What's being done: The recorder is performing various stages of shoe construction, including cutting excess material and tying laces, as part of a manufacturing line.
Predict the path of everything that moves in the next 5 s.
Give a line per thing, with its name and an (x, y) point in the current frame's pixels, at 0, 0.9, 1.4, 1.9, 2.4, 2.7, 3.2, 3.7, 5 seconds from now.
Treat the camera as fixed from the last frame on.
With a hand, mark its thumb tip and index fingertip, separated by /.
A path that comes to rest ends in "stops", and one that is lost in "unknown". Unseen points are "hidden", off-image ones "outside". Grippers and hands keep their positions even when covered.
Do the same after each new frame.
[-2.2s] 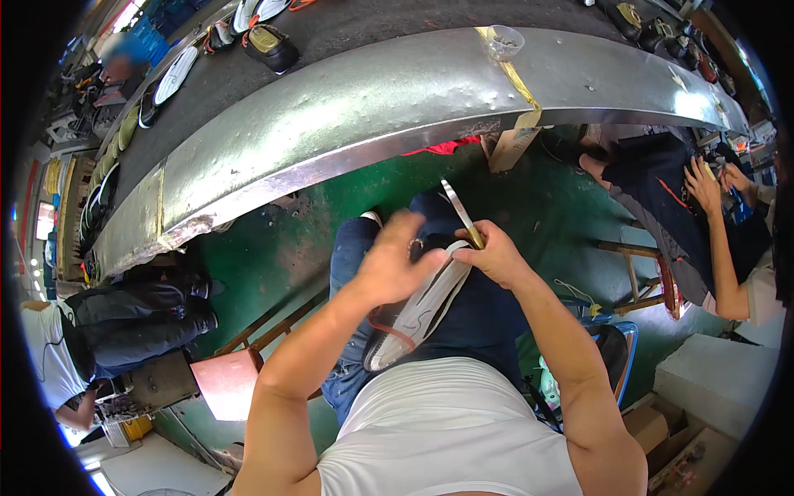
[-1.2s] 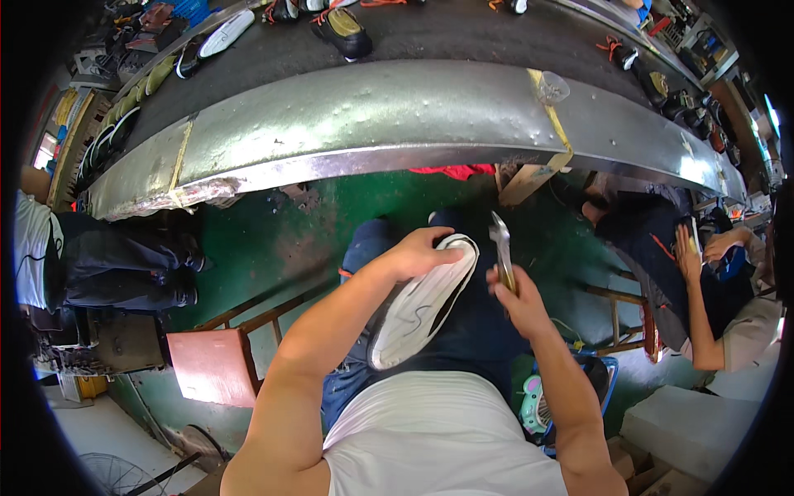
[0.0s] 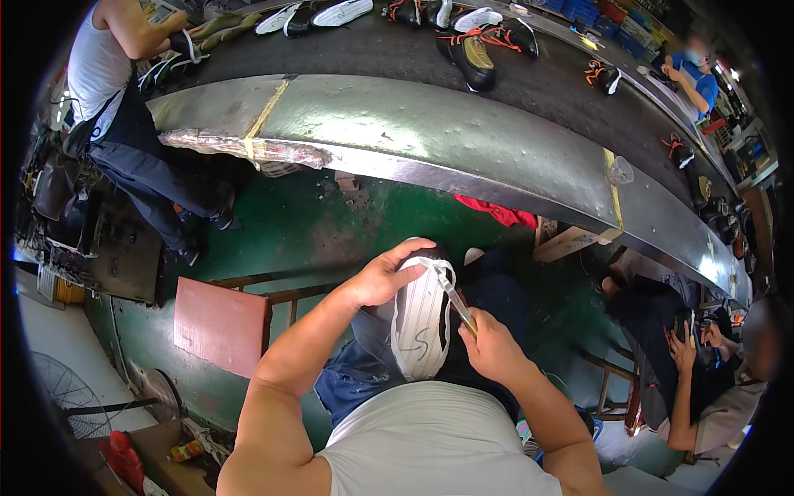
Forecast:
black shoe with orange laces and white underside: (421, 314) (430, 304) (477, 323) (486, 324) (474, 312) (474, 313) (483, 311) (477, 311) (448, 304)
metal lasting pliers with yellow handles: (459, 306) (466, 297) (513, 326) (500, 338) (472, 344) (500, 318) (497, 319) (502, 280) (472, 326)
left hand: (424, 270)/(434, 249) (403, 303)/(400, 306) (462, 330)/(480, 308) (464, 350)/(467, 306) (441, 293)/(449, 298) (454, 299)/(453, 296) (470, 315)/(477, 287) (475, 317)/(482, 289) (427, 310)/(431, 284)
right hand: (460, 328)/(466, 312) (444, 330)/(460, 312) (492, 349)/(497, 340) (513, 356)/(514, 328) (472, 367)/(477, 360) (511, 341)/(517, 315) (503, 340)/(507, 327) (508, 296)/(513, 300) (477, 354)/(477, 349)

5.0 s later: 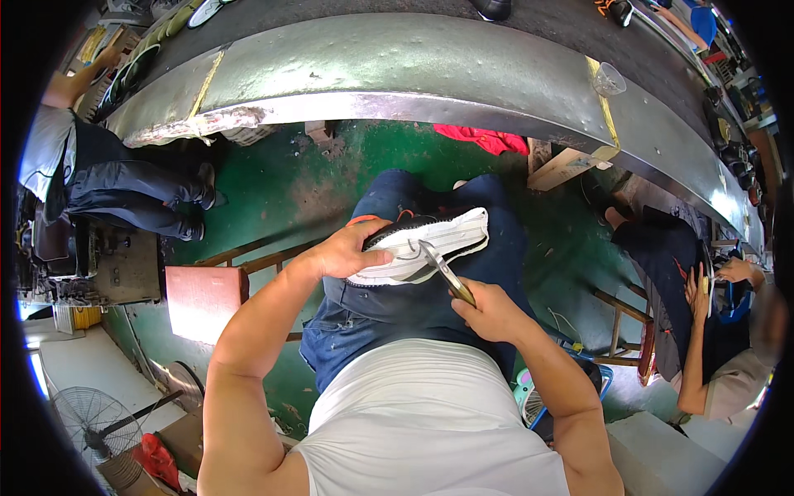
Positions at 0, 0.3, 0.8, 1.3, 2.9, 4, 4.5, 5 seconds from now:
black shoe with orange laces and white underside: (417, 248) (414, 245) (416, 238) (418, 237) (423, 250) (430, 238) (454, 244) (459, 245)
metal lasting pliers with yellow handles: (447, 272) (443, 253) (439, 252) (441, 250) (430, 275) (509, 281) (498, 274) (488, 245)
left hand: (391, 258)/(397, 228) (396, 251)/(396, 224) (404, 234)/(400, 215) (406, 236)/(399, 215) (407, 246)/(399, 232) (407, 269)/(400, 218) (446, 235)/(440, 228) (445, 211)/(444, 207)
right hand: (454, 304)/(455, 297) (451, 286)/(453, 275) (436, 282)/(437, 280) (446, 283)/(455, 282) (447, 302)/(453, 295) (495, 316)/(491, 309) (503, 306)/(504, 285) (495, 268)/(507, 271)

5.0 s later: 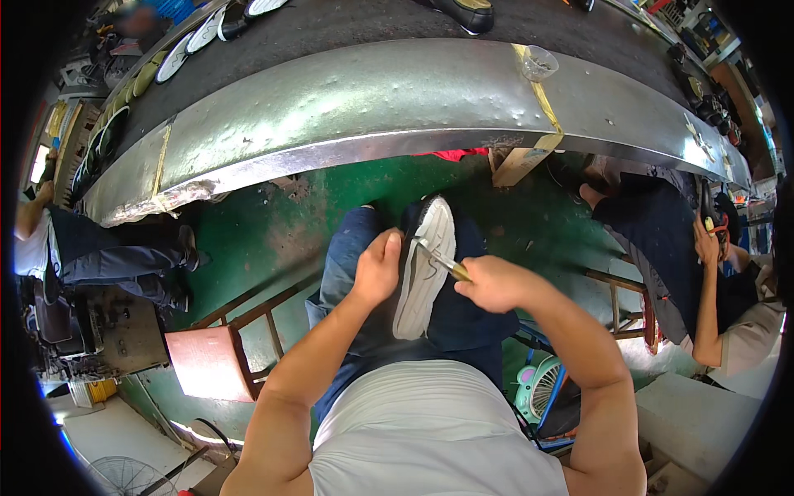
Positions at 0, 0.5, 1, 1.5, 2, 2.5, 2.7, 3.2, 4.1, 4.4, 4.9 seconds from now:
black shoe with orange laces and white underside: (422, 268) (418, 270) (428, 277) (421, 273) (419, 271) (427, 271) (430, 269) (430, 271) (422, 271) (416, 270) (405, 258)
metal lasting pliers with yellow handles: (447, 263) (447, 283) (460, 231) (469, 288) (446, 293) (449, 324) (454, 337) (457, 301) (499, 137) (489, 102) (489, 102)
left hand: (399, 238)/(400, 233) (426, 238)/(425, 226) (441, 243)/(427, 232) (437, 242)/(427, 232) (428, 239)/(410, 232) (429, 278)/(411, 236) (429, 281)/(403, 236) (419, 312)/(390, 263) (385, 239)/(424, 248) (374, 240)/(399, 257) (409, 275)/(415, 264)
right hand: (457, 285)/(472, 284) (450, 304)/(442, 300) (472, 253)/(471, 261) (484, 310)/(478, 296) (455, 306)/(456, 290) (474, 335)/(474, 319) (480, 350)/(482, 336) (460, 326)/(464, 321) (503, 164)/(522, 167) (466, 167)/(480, 131) (452, 279)/(467, 286)

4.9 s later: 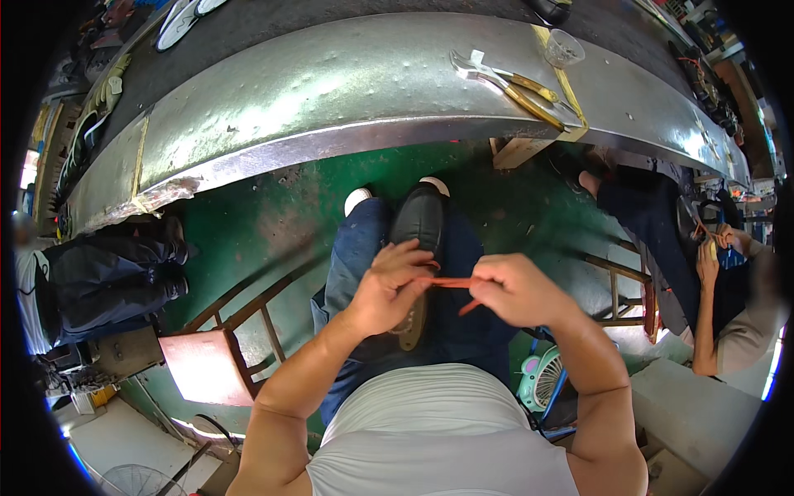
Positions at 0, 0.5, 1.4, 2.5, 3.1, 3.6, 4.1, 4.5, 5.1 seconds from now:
black shoe with orange laces and white underside: (417, 258) (413, 257) (414, 259) (417, 259) (419, 262) (418, 247) (419, 260) (441, 274) outside
left hand: (421, 275)/(427, 263) (391, 202)/(388, 221) (420, 267)/(433, 259) (366, 263)/(362, 276) (372, 301)/(375, 301) (421, 272)/(428, 262) (387, 289)/(392, 279) (359, 259)/(362, 235) (326, 2)/(324, 7)
right hand: (471, 283)/(485, 289) (503, 196)/(533, 223) (432, 244)/(417, 247) (492, 277)/(494, 276) (445, 251)/(443, 254) (416, 281)/(425, 279) (453, 294)/(456, 271) (478, 311)/(456, 276) outside

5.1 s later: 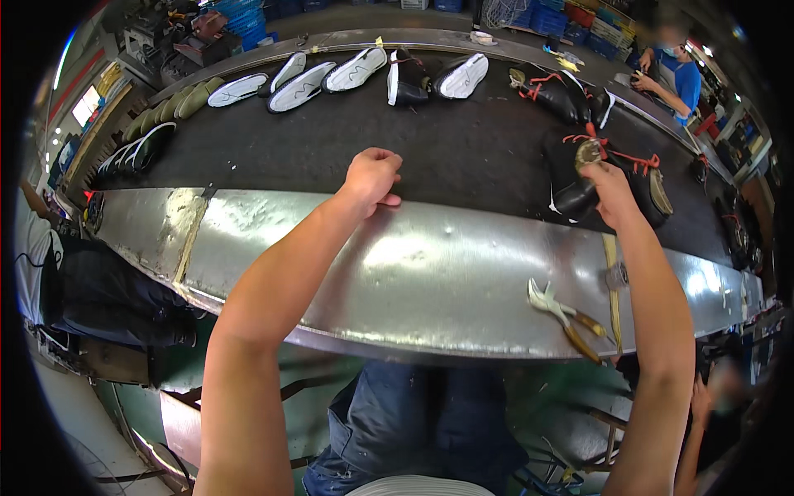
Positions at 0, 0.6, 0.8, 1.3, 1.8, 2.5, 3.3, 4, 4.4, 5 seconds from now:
metal lasting pliers with yellow handles: (566, 317) (566, 317) (566, 317) (566, 317) (545, 324) (509, 453) (439, 485) (410, 454) (403, 444) (450, 421)
black shoe with orange laces and white underside: (407, 78) (401, 78) (383, 90) (236, 220) stops
black shoe with orange laces and white underside: (462, 77) (462, 77) (444, 69) (413, 165) (401, 352) (422, 462) outside (378, 487) (376, 476) (405, 459)
left hand: (402, 159)/(397, 160) (403, 85)/(384, 97) (368, 84)/(369, 94) (249, 296)/(223, 247) (409, 327)/(366, 262) (471, 426)/(455, 382) (397, 455)/(399, 424) (380, 420)/(381, 390) (381, 421)/(382, 388) (392, 453)/(377, 419)
right hand: (584, 169)/(580, 165) (447, 109)/(425, 80) (446, 104)/(441, 89) (459, 227)/(457, 201) (535, 334)/(559, 301) (494, 469)/(491, 453) outside (431, 471)/(436, 463) (417, 460)/(424, 441) (435, 443)/(444, 430)

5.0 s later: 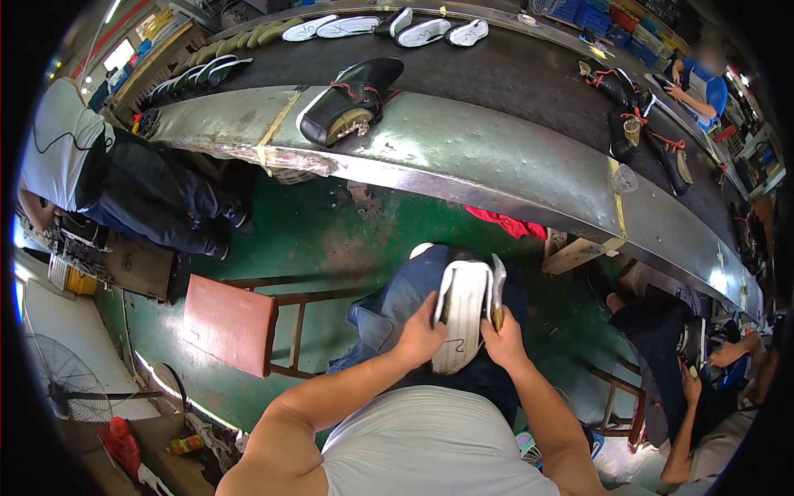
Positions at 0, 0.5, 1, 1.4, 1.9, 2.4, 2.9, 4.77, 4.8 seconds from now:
metal lasting pliers with yellow handles: (498, 295) (526, 351) (499, 354) (512, 326) (522, 320) (510, 316) (533, 352) (511, 319) (512, 316)
black shoe with orange laces and white underside: (460, 314) (486, 319) (490, 325) (484, 313) (486, 313) (484, 318) (499, 305) (486, 319) (486, 320)
left hand: (439, 325)/(430, 293) (458, 343)/(469, 300) (467, 318)/(466, 307) (467, 310)/(464, 297) (478, 323)/(488, 294) (476, 336)/(471, 303) (458, 343)/(477, 293) (495, 298)/(493, 289) (496, 300)/(495, 291)
right hand: (479, 322)/(487, 314) (518, 376)/(525, 359) (506, 378)/(513, 368) (521, 347)/(529, 318) (525, 344)/(527, 349) (511, 332)/(517, 339) (520, 370)/(516, 361) (507, 342)/(511, 334) (512, 338)/(518, 328)

